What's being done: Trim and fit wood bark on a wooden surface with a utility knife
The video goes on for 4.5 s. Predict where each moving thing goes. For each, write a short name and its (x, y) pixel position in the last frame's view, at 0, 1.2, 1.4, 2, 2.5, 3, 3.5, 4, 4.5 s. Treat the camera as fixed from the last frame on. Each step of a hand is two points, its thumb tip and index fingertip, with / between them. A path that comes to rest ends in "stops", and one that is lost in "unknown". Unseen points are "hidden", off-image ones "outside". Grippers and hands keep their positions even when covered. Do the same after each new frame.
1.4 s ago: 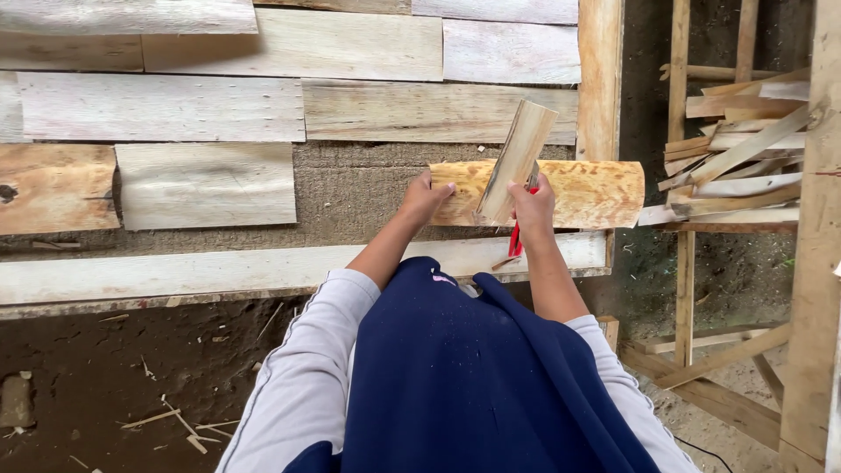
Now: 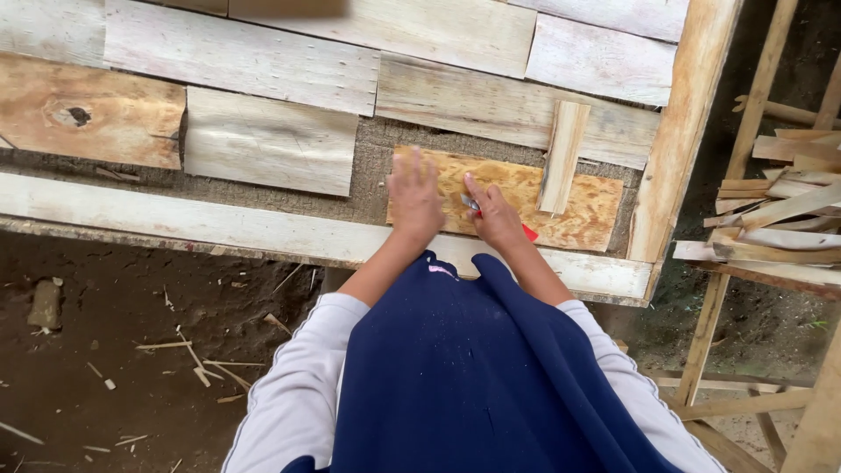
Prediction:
mottled orange veneer sheet: (506, 200) (505, 199) (507, 198) (506, 195) (498, 187) stops
red utility knife: (497, 215) hidden hidden hidden hidden (481, 214) (451, 163) (452, 171) hidden
left hand: (439, 199)/(431, 162) (459, 226)/(445, 170) (459, 226)/(444, 170) (458, 226)/(445, 169) (457, 219)/(453, 162) (457, 222)/(446, 162) (454, 221)/(435, 160) stops
right hand: (469, 213)/(466, 177) (445, 171)/(460, 178) (447, 174)/(460, 183) (490, 227)/(492, 230) (482, 217)/(483, 220) (479, 221)/(486, 222) (449, 169)/(457, 173) (454, 178)/(461, 181) (498, 238)/(496, 242)

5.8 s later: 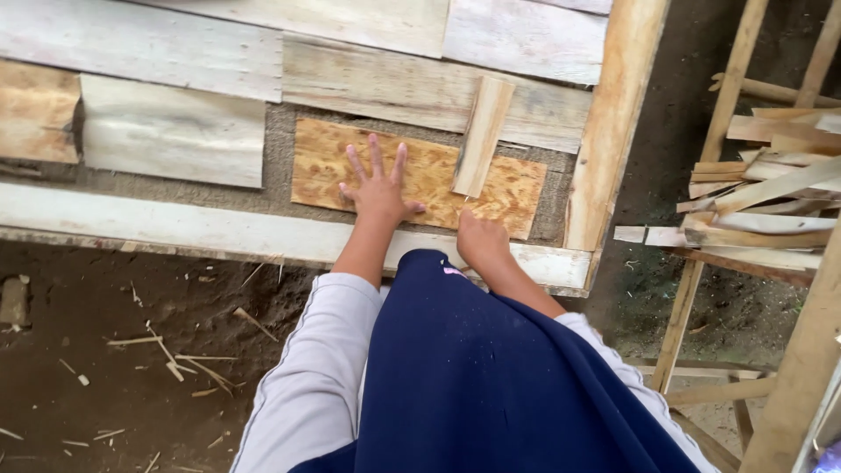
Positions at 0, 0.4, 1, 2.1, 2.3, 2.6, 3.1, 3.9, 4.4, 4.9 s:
mottled orange veneer sheet: (419, 179) (418, 178) (415, 181) (412, 179) (406, 180) (406, 178) (411, 181) (408, 178) (398, 172) (393, 170)
short pale wood strip: (484, 137) (484, 137) (473, 130) (524, 89) stops
red utility knife: (467, 205) (503, 238) (490, 182) (414, 174) (408, 172) (422, 171) (461, 197) (517, 234) (513, 218) (516, 221)
left hand: (422, 210)/(404, 148) (421, 210)/(402, 150) (421, 209)/(399, 150) (375, 201)/(355, 153) (377, 199)/(360, 150) (397, 201)/(384, 151) (398, 205)/(384, 158) (401, 202)/(380, 151) (391, 195)/(365, 143) (385, 194)/(361, 143)
right hand: (465, 228)/(466, 233) (482, 234)/(489, 237) (470, 162)/(490, 156) (409, 187)/(420, 184) (401, 184)/(413, 183) (417, 190)/(419, 170) (482, 190)/(493, 174) (501, 197)/(535, 199) (498, 185)/(525, 184) (500, 183)/(521, 185)

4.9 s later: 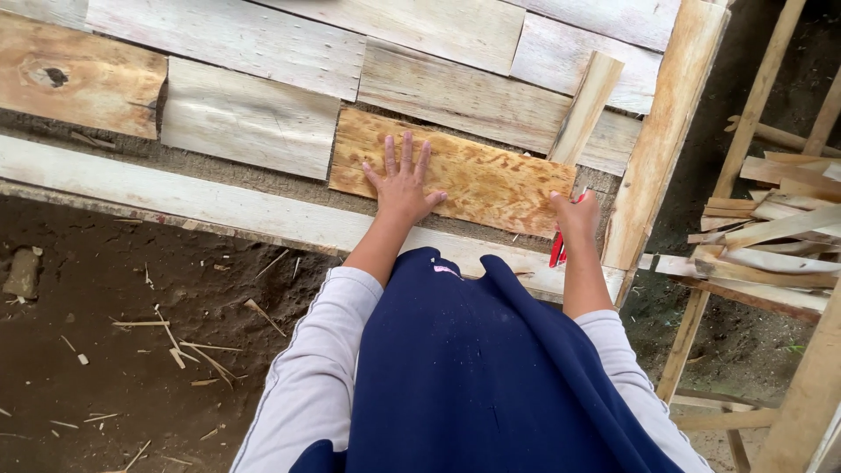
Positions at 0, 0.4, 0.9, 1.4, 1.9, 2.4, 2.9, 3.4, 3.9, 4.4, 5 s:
short pale wood strip: (586, 109) (588, 107) (587, 105) (588, 82) (528, 69) stops
red utility knife: (564, 233) (568, 210) (573, 183) (591, 151) (576, 211) (578, 205) (578, 204) (577, 205) (575, 187) (512, 183) (567, 228)
right hand: (553, 195)/(571, 200) (550, 149)/(581, 153) (555, 155)/(591, 148) (568, 137)/(589, 129) (564, 181)/(573, 183) (567, 176)/(577, 176) (567, 177)/(579, 175) (564, 178)/(575, 176) (555, 185)/(569, 183) (485, 201)/(510, 184) (548, 210)/(571, 204)

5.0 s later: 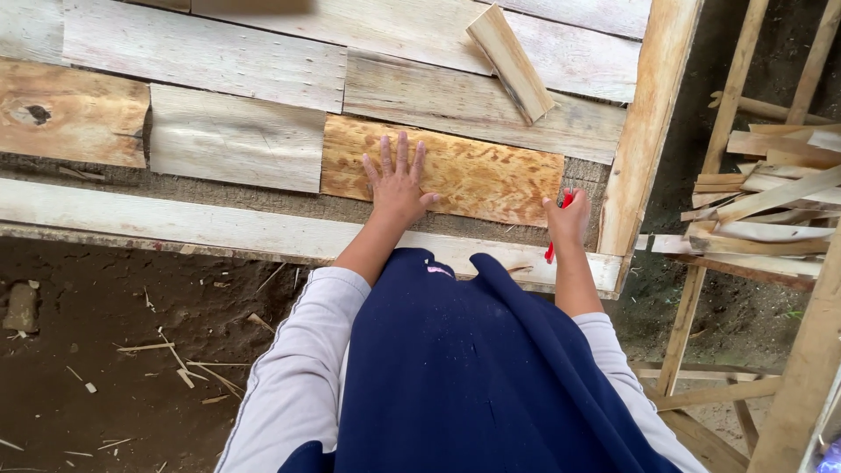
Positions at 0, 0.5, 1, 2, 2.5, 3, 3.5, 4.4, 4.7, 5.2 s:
red utility knife: (561, 218) (559, 218) (562, 218) (564, 217) (566, 216) (567, 218) (565, 212) (502, 188) (481, 189) (445, 176)
right hand: (541, 202)/(563, 194) (540, 201)/(557, 196) (547, 195)/(557, 192) (547, 196)/(558, 192) (550, 196)/(560, 190) (552, 193)/(564, 189) (554, 195)/(565, 187) (485, 195)/(490, 166) (470, 200)/(478, 163) (439, 187)/(440, 150)

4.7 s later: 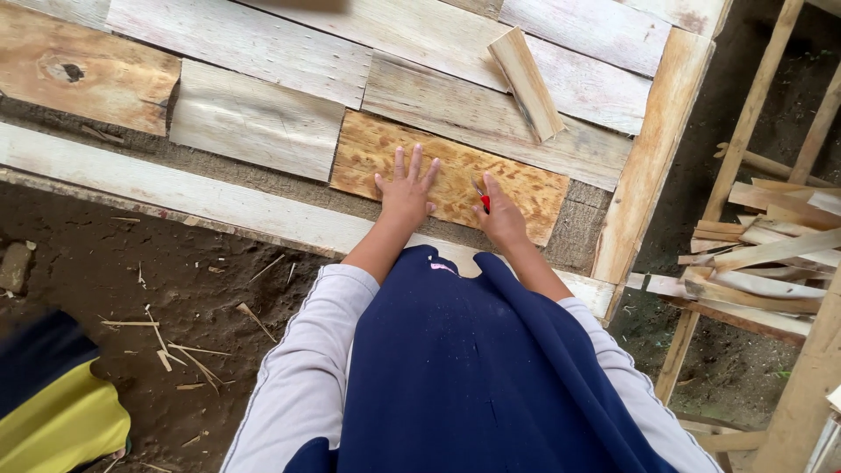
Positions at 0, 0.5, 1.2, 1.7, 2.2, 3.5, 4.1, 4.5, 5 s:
red utility knife: (485, 201) (453, 185) (430, 174) (431, 172) (431, 173) (428, 196) (426, 202) stops
left hand: (433, 207)/(436, 163) (432, 208)/(435, 163) (384, 158)/(385, 124) (318, 133)/(336, 96) (317, 134)/(335, 97) (428, 144)/(434, 121) (422, 140)/(435, 117) (437, 97)/(426, 107) outside
right hand: (473, 210)/(485, 176) (444, 195)/(450, 159) (420, 195)/(428, 150) (418, 193)/(425, 152) (417, 192)/(423, 151) (423, 196)/(431, 162) (420, 198)/(430, 160) (426, 184)/(432, 162) outside

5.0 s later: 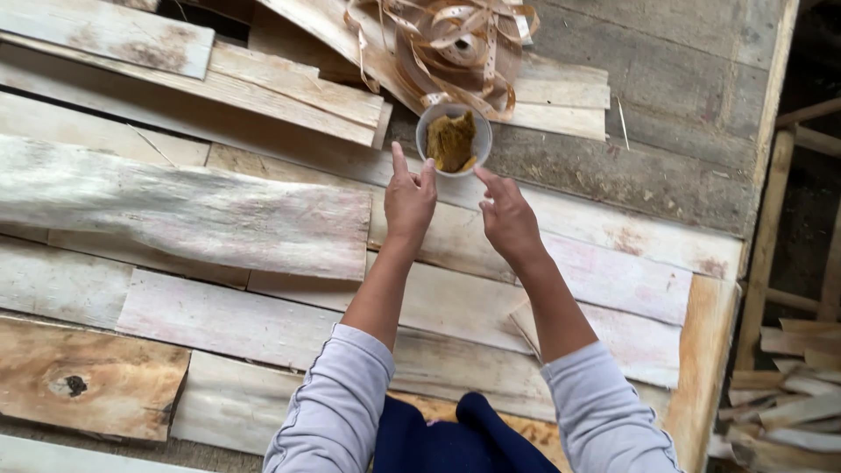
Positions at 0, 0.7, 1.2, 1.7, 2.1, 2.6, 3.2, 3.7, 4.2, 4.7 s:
red utility knife: (442, 430) (442, 430) (442, 430) (442, 430) (442, 430) (442, 430) (445, 429) (471, 433) (482, 442) (527, 439)
plastic cup with yellow sponge: (453, 139) (612, 163) (617, 163) (617, 163) (617, 163) hidden hidden hidden hidden hidden
roll of perforated brown tape: (453, 46) (458, 50) (459, 49) (465, 39) (486, 81) (457, 333) (441, 381) (443, 383) (448, 378) (449, 398)
left hand: (431, 163)/(396, 144) (432, 116)/(419, 111) (446, 99)/(423, 98) (446, 73)/(425, 74) (447, 145)/(433, 125) (407, 388)/(398, 365) (399, 428)/(389, 410) (403, 428)/(394, 407) (413, 419)/(404, 397) (405, 436)/(387, 429)
right hand: (484, 204)/(476, 171) (593, 177)/(609, 155) (507, 76)/(528, 76) (505, 77)/(517, 73) (528, 147)/(547, 126) (492, 415)/(513, 389) outside/(453, 452) outside/(477, 469) outside outside/(521, 472)

